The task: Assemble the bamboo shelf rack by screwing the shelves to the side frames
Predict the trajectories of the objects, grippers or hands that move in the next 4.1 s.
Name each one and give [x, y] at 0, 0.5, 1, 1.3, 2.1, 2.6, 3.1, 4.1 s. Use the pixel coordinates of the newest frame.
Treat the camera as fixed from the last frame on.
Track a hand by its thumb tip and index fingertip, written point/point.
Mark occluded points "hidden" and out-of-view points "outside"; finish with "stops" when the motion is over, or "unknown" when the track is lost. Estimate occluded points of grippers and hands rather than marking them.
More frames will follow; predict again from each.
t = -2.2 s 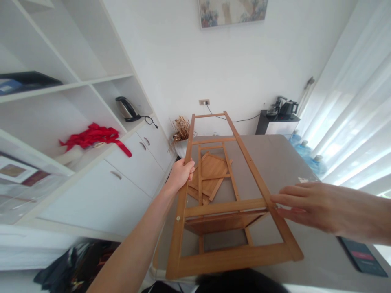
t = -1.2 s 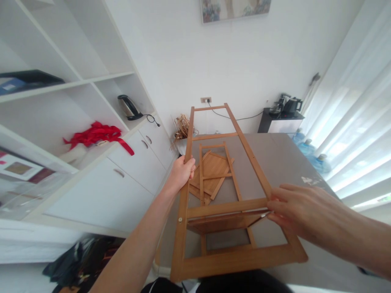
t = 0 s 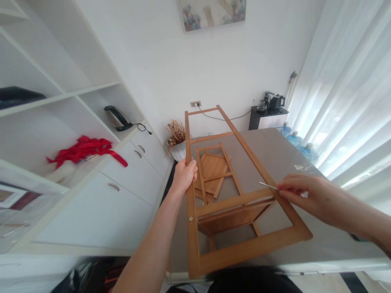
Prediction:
bamboo side frame with attached shelf: [233, 201] [234, 199] [230, 205] [223, 213] [228, 229] [228, 229] [228, 230] [227, 232]
silver hex key: [269, 186] [271, 183] [225, 197] [188, 209] [173, 233] [173, 231] [173, 230] [169, 237]

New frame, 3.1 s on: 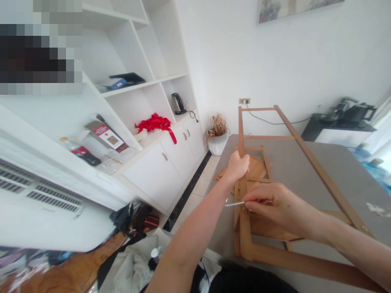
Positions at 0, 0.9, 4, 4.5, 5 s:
silver hex key: [235, 204] [232, 208] [244, 205] [237, 200] [231, 196]

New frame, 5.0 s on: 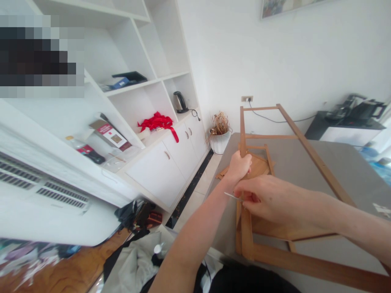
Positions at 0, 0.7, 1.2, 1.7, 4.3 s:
silver hex key: [232, 195] [231, 195] [238, 186] hidden [263, 229]
right hand: [252, 203]/[249, 208] [244, 200]/[259, 210] [250, 200]/[253, 212] unknown

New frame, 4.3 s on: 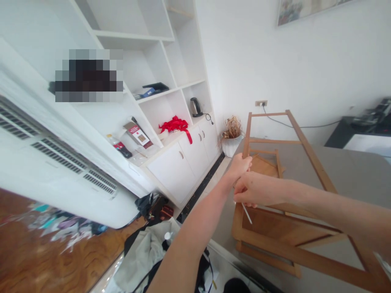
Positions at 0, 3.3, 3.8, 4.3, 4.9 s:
silver hex key: [247, 213] [226, 198] [232, 186] [232, 196] [232, 210]
right hand: [243, 200]/[249, 207] [241, 199]/[244, 211] [243, 196]/[238, 207] [244, 198]/[248, 209] [243, 203]/[243, 212]

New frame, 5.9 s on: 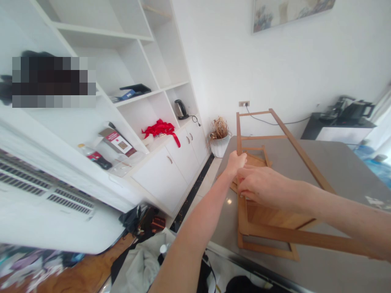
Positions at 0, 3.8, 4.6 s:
bamboo side frame with attached shelf: hidden [279, 206] [272, 222]
right hand: [246, 190]/[251, 200] [239, 196]/[241, 192] [241, 194]/[249, 197]

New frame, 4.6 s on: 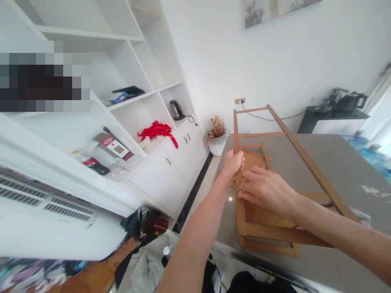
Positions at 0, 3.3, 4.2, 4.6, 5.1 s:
bamboo side frame with attached shelf: [272, 218] [284, 195] stops
right hand: [240, 192]/[248, 195] [367, 202]/[372, 211] [368, 202]/[363, 208] [375, 206]/[367, 214] [363, 196]/[354, 200]

